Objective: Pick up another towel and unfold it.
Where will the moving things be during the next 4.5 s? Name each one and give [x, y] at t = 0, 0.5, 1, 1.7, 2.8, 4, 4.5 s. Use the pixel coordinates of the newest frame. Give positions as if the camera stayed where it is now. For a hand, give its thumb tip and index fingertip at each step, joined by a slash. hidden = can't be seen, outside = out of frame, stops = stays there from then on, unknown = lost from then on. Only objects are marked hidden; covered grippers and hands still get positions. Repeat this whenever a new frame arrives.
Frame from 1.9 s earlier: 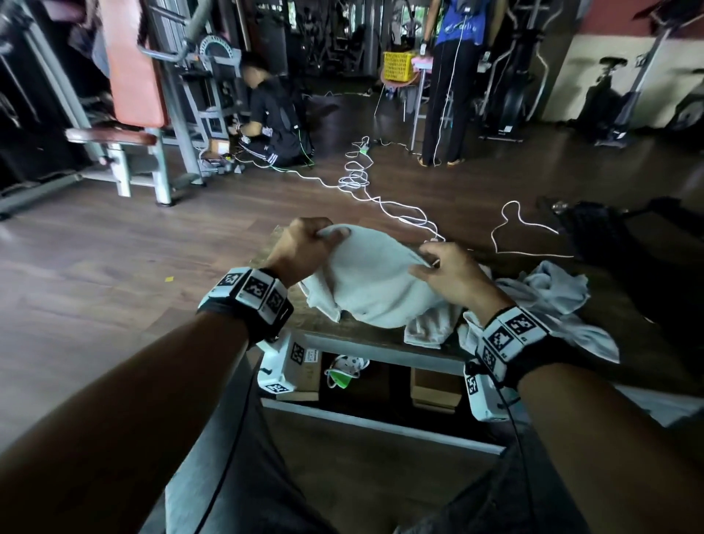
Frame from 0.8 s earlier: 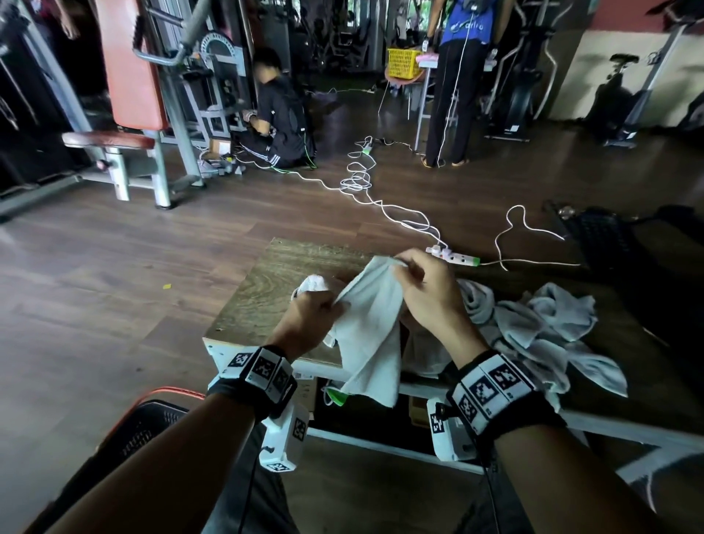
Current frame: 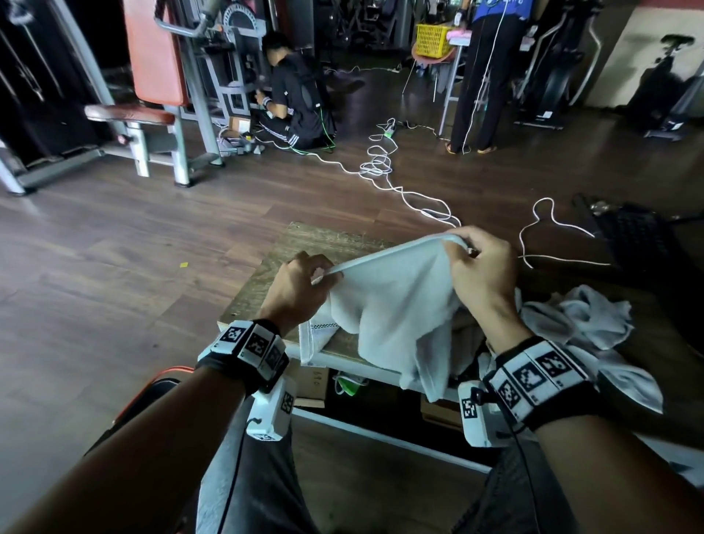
white towel with checkered stripe: [394, 308] [385, 333] [389, 336] [385, 323] [383, 300] [381, 336] [369, 317]
left hand: [337, 274]/[335, 278] [384, 273]/[379, 277] [397, 316]/[388, 303] [358, 260]/[357, 278] [351, 290]/[339, 294] [364, 314]/[357, 320] [340, 271]/[334, 285]
right hand: [452, 244]/[442, 238] [386, 281]/[397, 285] [401, 263]/[389, 259] [396, 282]/[399, 240] [410, 231]/[409, 236] [401, 305]/[403, 316] [388, 288]/[391, 299]

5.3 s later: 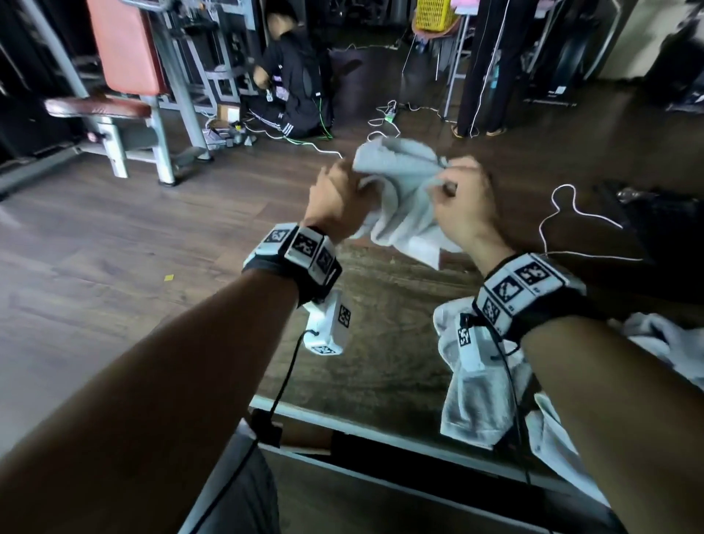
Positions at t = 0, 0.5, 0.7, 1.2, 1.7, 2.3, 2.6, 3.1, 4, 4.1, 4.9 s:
white towel with checkered stripe: [401, 198] [398, 212] [394, 212] [377, 293] [382, 346] [374, 405] [371, 441] [363, 379] [372, 350] [372, 351] [369, 344]
left hand: [378, 192]/[370, 190] [323, 174]/[330, 181] [315, 160]/[321, 167] [301, 298]/[295, 303] [286, 341]/[267, 370] [261, 375]/[252, 415] [262, 390]/[259, 417] [274, 315]/[266, 336] [325, 266]/[316, 271] [327, 278]/[318, 273] [295, 291]/[287, 293]
right hand: [430, 198]/[430, 209] [491, 192]/[484, 195] [490, 192]/[485, 192] [462, 317]/[462, 324] [492, 368]/[486, 373] [518, 407]/[509, 408] [506, 416]/[496, 410] [464, 314]/[462, 321] [432, 279]/[434, 284] [428, 287]/[429, 289] [458, 293]/[459, 295]

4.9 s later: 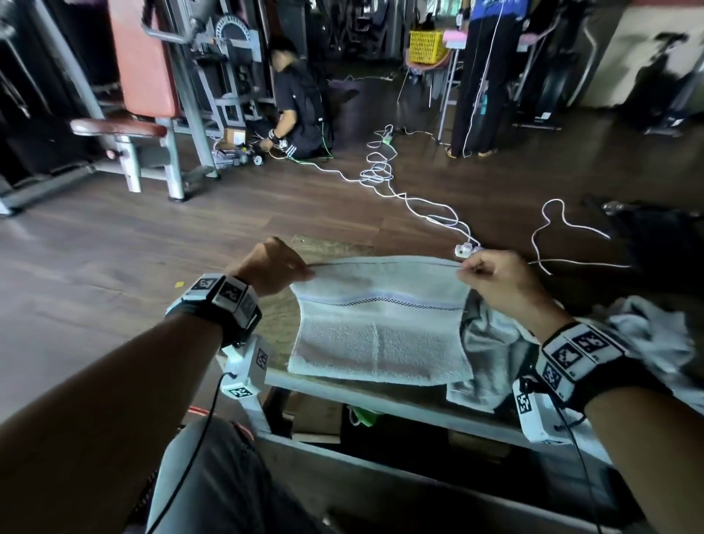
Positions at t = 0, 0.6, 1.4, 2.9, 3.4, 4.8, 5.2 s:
white towel with checkered stripe: [380, 319] [370, 362] [378, 354] [373, 342] [356, 263] [349, 343] [349, 340]
left hand: [313, 273]/[306, 276] [275, 336]/[274, 338] [292, 324]/[295, 326] [277, 302]/[283, 299] [243, 180]/[255, 187] [270, 305]/[272, 306] [276, 300]/[282, 303]
right hand: [458, 273]/[459, 274] [457, 344]/[458, 343] [463, 334]/[466, 336] [465, 315]/[461, 306] [468, 188]/[461, 185] [427, 310]/[425, 312] [418, 309]/[416, 314]

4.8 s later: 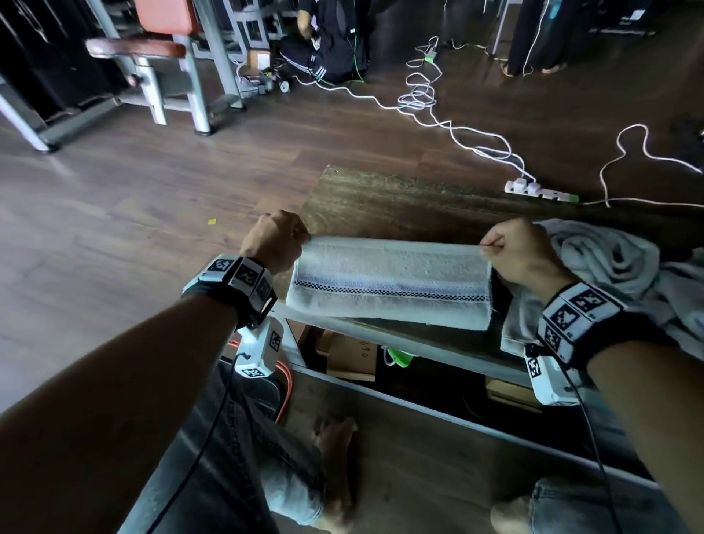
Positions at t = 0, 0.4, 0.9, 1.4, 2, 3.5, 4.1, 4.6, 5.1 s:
white towel with checkered stripe: [391, 282] [389, 279] [389, 284] [411, 206] [400, 275] [400, 289] stops
left hand: [304, 238]/[307, 240] [310, 235]/[317, 237] [315, 245]/[312, 247] [314, 181]/[309, 176] [315, 284]/[297, 293] [402, 281]/[402, 257] [392, 281]/[376, 250] [385, 282]/[363, 248] [368, 279]/[345, 247]
right hand: [483, 248]/[480, 250] [469, 247]/[467, 253] [468, 252]/[466, 254] [520, 191]/[514, 182] [487, 301]/[502, 322] [406, 289]/[409, 266] [417, 286]/[444, 256] [429, 286]/[476, 259] [428, 284]/[478, 258]

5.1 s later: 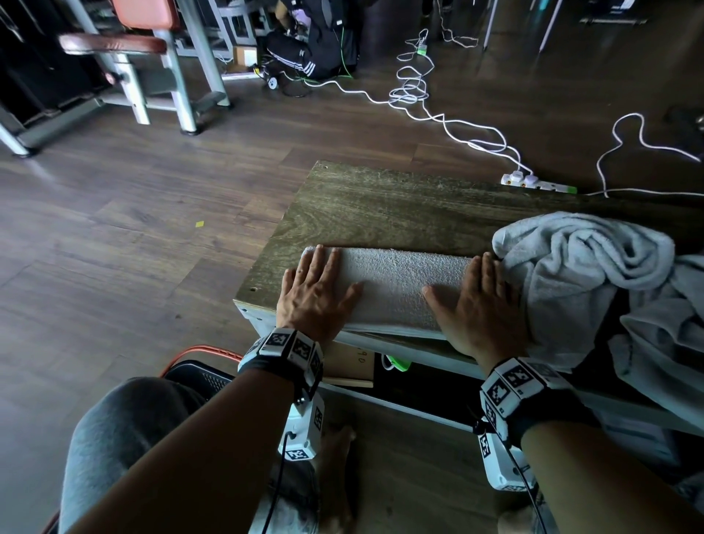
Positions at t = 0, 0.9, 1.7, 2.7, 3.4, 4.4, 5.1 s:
white towel with checkered stripe: [395, 292] [392, 284] [413, 282] [413, 306] [410, 300] [418, 287] [426, 288]
left hand: [362, 283]/[336, 248] [360, 317]/[307, 296] [351, 295]/[372, 286] [385, 278]/[377, 279] [375, 275]/[356, 284] [377, 300]/[358, 319] [422, 286]/[417, 254]
right hand: [427, 286]/[480, 256] [422, 327]/[411, 301] [389, 361]/[399, 316] [457, 291]/[460, 314] [451, 278]/[466, 297] [437, 309]/[444, 277] [435, 287]/[450, 254]

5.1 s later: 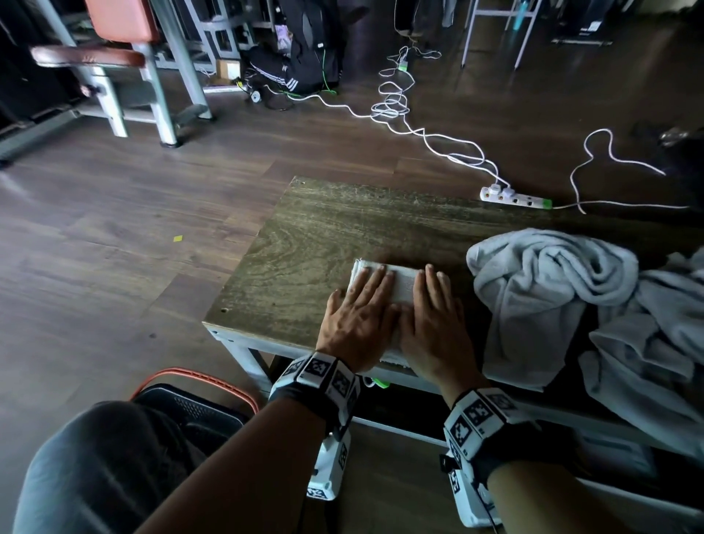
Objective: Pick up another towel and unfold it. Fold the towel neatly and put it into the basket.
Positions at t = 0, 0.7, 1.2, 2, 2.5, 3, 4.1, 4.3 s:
white towel with checkered stripe: [401, 303] [401, 303] [394, 309] [342, 319] [158, 372] [130, 494] [176, 468] [172, 465]
left hand: [395, 305]/[390, 273] [383, 304]/[368, 270] [379, 306]/[343, 290] [305, 309]/[315, 320] [85, 377]/[135, 376] [104, 512]/[110, 518] [169, 488]/[165, 499] [158, 480]/[148, 490]
right hand: [408, 306]/[423, 272] [421, 313]/[440, 283] [415, 317]/[441, 306] [362, 306]/[379, 265] [213, 348]/[206, 326] [143, 473]/[135, 479] [176, 456]/[187, 438] [169, 454]/[178, 436]

